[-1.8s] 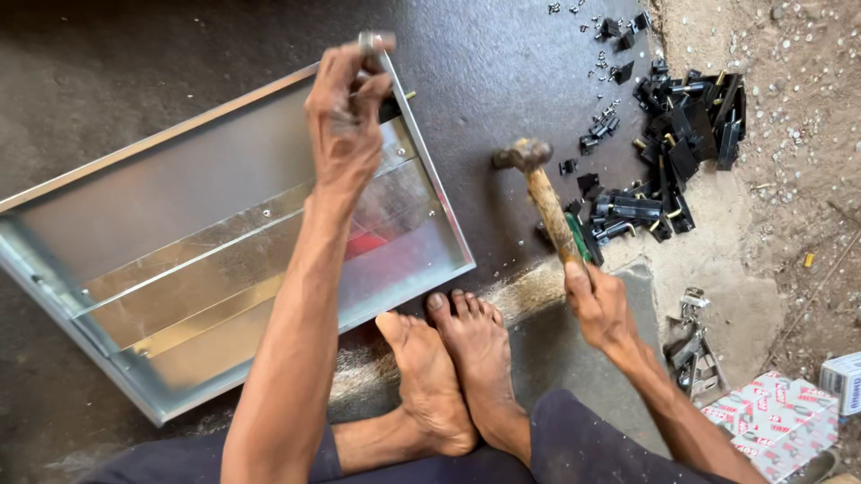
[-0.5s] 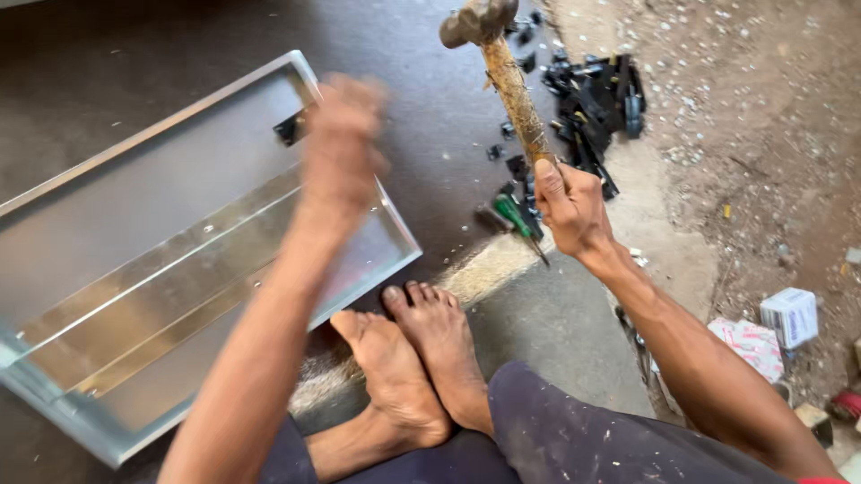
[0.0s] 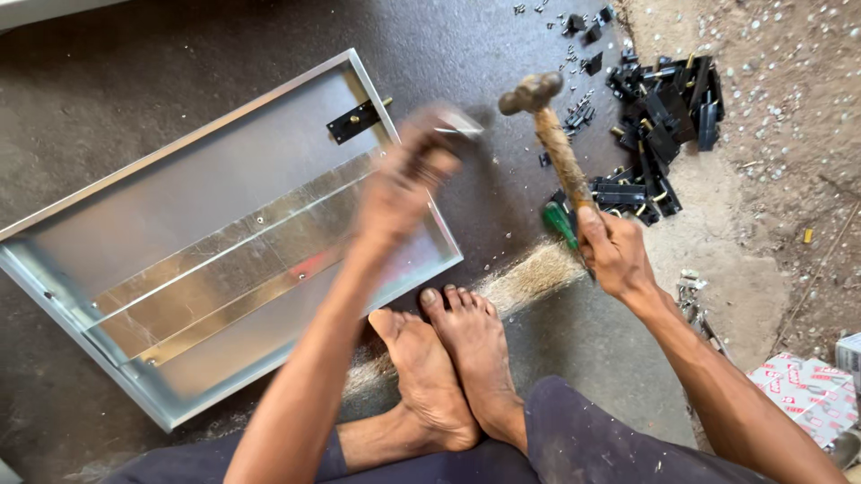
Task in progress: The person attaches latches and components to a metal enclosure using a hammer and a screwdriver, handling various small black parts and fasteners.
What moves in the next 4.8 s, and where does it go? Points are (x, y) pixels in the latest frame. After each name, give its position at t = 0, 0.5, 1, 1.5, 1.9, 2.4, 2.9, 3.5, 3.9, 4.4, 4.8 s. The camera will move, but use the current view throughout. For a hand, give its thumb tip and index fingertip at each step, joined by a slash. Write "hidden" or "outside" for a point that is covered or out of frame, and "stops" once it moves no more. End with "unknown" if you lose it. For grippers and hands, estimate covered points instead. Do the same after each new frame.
ball-peen hammer with wooden handle: (560, 155) (518, 153) (497, 98) (513, 187) (516, 211) (523, 194) (509, 197) (519, 189) (507, 187) (500, 192) (740, 114)
thin steel punch: (460, 126) (544, 18) stops
thick cylindrical rivet setter: hidden (366, 79) (364, 75) (380, 128) (354, 130) (246, 82) (278, 29) outside (332, 89) (363, 88) (362, 79)
left hand: (441, 161)/(444, 130) (364, 92)/(367, 62) (362, 97)/(368, 66) (373, 94)/(368, 80) (367, 140)/(354, 100) (321, 114)/(311, 91) (292, 49)/outside (291, 29)/outside (364, 109)/(358, 90) (373, 100)/(373, 74) (375, 94)/(378, 68)
right hand: (585, 213)/(586, 250) (552, 207)/(553, 242) (527, 182)/(529, 213) (530, 231)/(532, 241) (551, 254)/(571, 249) (547, 245)/(553, 253) (540, 246)/(543, 239) (546, 241)/(545, 263) (535, 246)/(530, 264) (524, 242)/(520, 263) (529, 168)/(525, 189)

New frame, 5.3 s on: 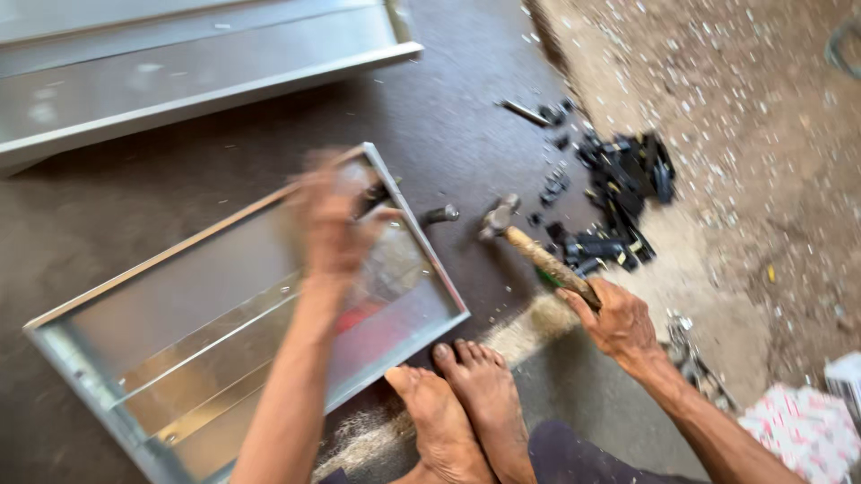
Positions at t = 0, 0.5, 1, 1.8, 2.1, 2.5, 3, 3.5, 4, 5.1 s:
shallow sheet-metal door panel: (256, 320) (256, 320) (256, 320) (228, 325) (248, 317) (248, 317) (253, 308) (255, 306) (262, 306) (261, 295)
ball-peen hammer with wooden handle: (541, 258) (543, 270) (543, 270) (543, 270) (543, 270) (530, 232) (431, 230) (429, 228) (438, 217) (427, 222)
black spring latch with brass pin: (373, 198) (388, 187) (366, 198) (352, 165) (348, 188) (348, 188) (360, 174) (360, 173) (357, 181) (368, 165)
left hand: (385, 211)/(371, 183) (371, 212)/(353, 204) (355, 250)/(346, 236) (321, 349)/(304, 373) (381, 351)/(367, 357) (314, 178)/(269, 145) (348, 182)/(302, 148) (352, 178)/(300, 128) (349, 182)/(305, 158) (351, 173)/(294, 115)
right hand: (565, 290)/(586, 290) (548, 150)/(552, 144) (556, 172)/(558, 166) (396, 234)/(396, 213) (545, 295)/(565, 263) (570, 293)/(571, 279) (471, 271)/(490, 287) (474, 270)/(489, 287) (482, 268)/(494, 287) (481, 263)/(495, 289)

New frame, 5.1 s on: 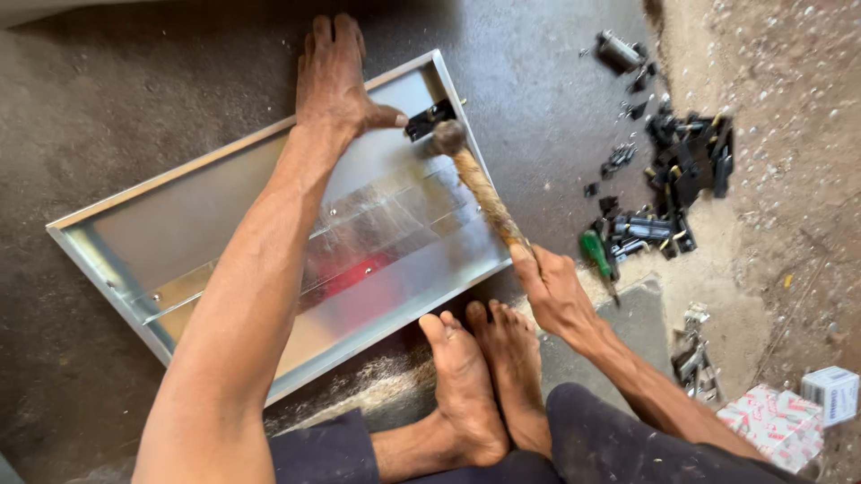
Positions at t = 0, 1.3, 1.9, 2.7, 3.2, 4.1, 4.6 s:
shallow sheet-metal door panel: (289, 235) (312, 238) (286, 226) outside (241, 204) stops
ball-peen hammer with wooden handle: (484, 195) (486, 205) (548, 171) (551, 176) stops
black spring latch with brass pin: (429, 120) (435, 127) (157, 351) stops
black spring latch with brass pin: hidden hidden hidden hidden hidden (570, 194) (436, 150)
left hand: (402, 123)/(357, 44) (408, 128)/(371, 51) (413, 150)/(387, 142) outside (401, 284)/(375, 270) (549, 257)/(521, 199) (416, 166)/(445, 114)
right hand: (526, 248)/(529, 277) (518, 267)/(514, 261) (582, 217)/(595, 208) (477, 227)/(489, 189) (481, 280)/(479, 271) (612, 199)/(610, 191) (609, 132)/(618, 116)

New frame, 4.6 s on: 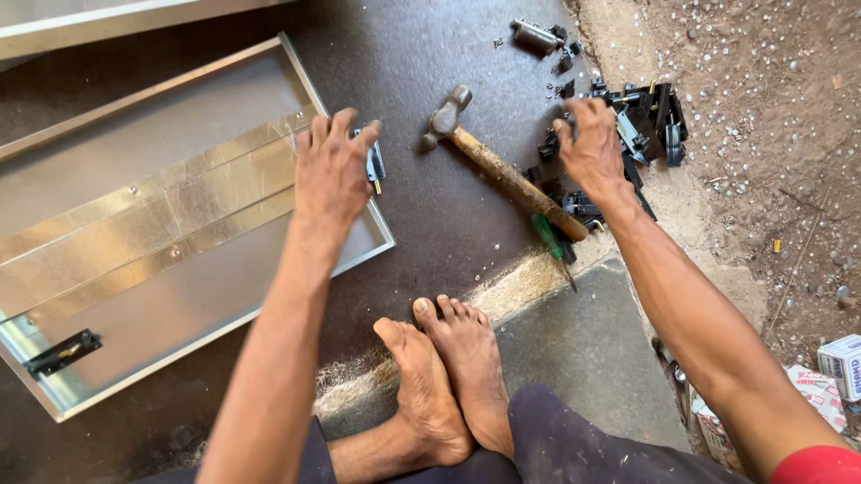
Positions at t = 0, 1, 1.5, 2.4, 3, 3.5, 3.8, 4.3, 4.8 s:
ball-peen hammer with wooden handle: (509, 177) (509, 177) (509, 177) (509, 177) (478, 162) (422, 208) (419, 201) (499, 264) (505, 275)
thick cylindrical rivet setter: (530, 42) (530, 42) hidden hidden hidden hidden hidden (527, 41) (552, 34)
black spring latch with brass pin: (373, 163) (314, 219) (340, 211) (356, 191) (356, 190) (360, 192) (360, 188) (375, 187) (375, 187)
left hand: (356, 180)/(375, 128) (314, 232)/(301, 206) (331, 215)/(334, 204) (352, 207)/(339, 190) (353, 203)/(341, 191) (359, 201)/(349, 193) (357, 201)/(348, 192) (500, 67)/(514, 60) unknown
right hand: (557, 123)/(563, 106) (567, 116)/(569, 116) (395, 197)/(390, 189) (378, 199)/(390, 187) (503, 209)/(515, 206) (450, 253)/(469, 266) (450, 248)/(464, 264) (519, 306)/(526, 326) (522, 304)/(528, 322)

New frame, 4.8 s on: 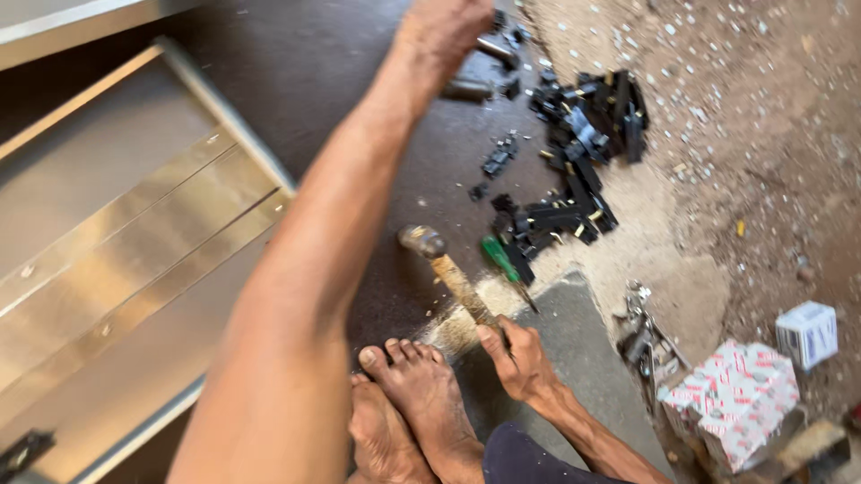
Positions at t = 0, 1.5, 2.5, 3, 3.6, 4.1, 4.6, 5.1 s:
ball-peen hammer with wooden handle: (464, 293) (448, 261) (466, 234) (460, 248) (400, 245) (432, 247) (527, 288) (527, 288)
thin steel punch: (495, 51) (296, 201) (440, 279) stops
thick cylindrical rivet setter: (467, 90) (467, 90) (299, 130) (256, 264) (260, 254) (253, 237) (404, 139) (404, 139)
black spring latch with brass pin: (273, 268) (273, 268) (273, 268) (273, 268) (273, 268) (273, 268) (317, 235) (315, 234)
right hand: (483, 328)/(493, 341) (452, 331)/(465, 329) (494, 280)/(506, 300) (485, 298)/(501, 323) (441, 300)/(463, 315) (459, 307)/(471, 308) (532, 185)/(533, 170) (497, 75)/(502, 74)

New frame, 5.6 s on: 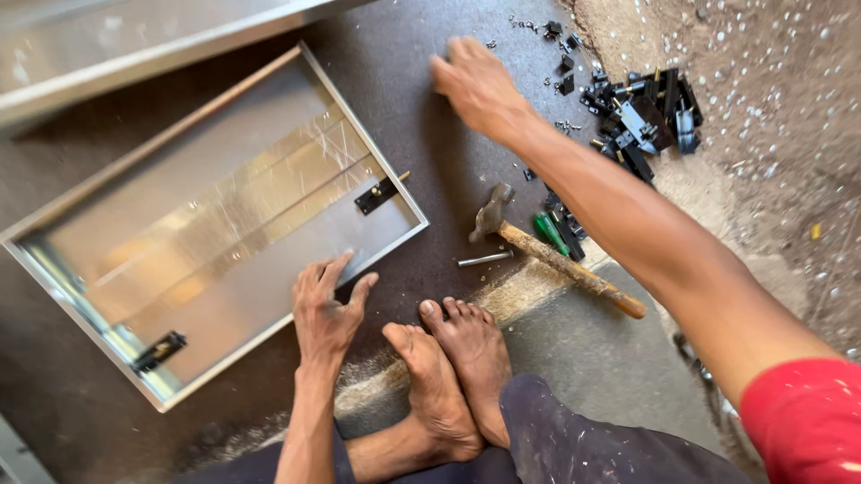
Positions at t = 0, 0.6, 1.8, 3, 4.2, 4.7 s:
shallow sheet-metal door panel: (222, 229) (173, 230) (238, 214) (245, 210) (248, 218) (241, 207)
ball-peen hammer with wooden handle: (558, 262) (558, 262) (446, 220) (460, 216) (515, 178) (654, 196)
black spring latch with brass pin: (159, 352) (53, 351) (169, 335) stops
black spring latch with brass pin: (377, 195) (342, 124) (363, 178) stops
left hand: (375, 277)/(353, 253) (306, 214)/(292, 209) (378, 248)/(367, 245) (387, 248)/(377, 240) (376, 168)/(354, 167) (359, 162)/(353, 154)
right hand: (448, 89)/(451, 82) (393, 206)/(380, 189) (477, 275)/(494, 280) (492, 272)/(507, 288) (521, 268)/(521, 275) (547, 265)/(521, 268)

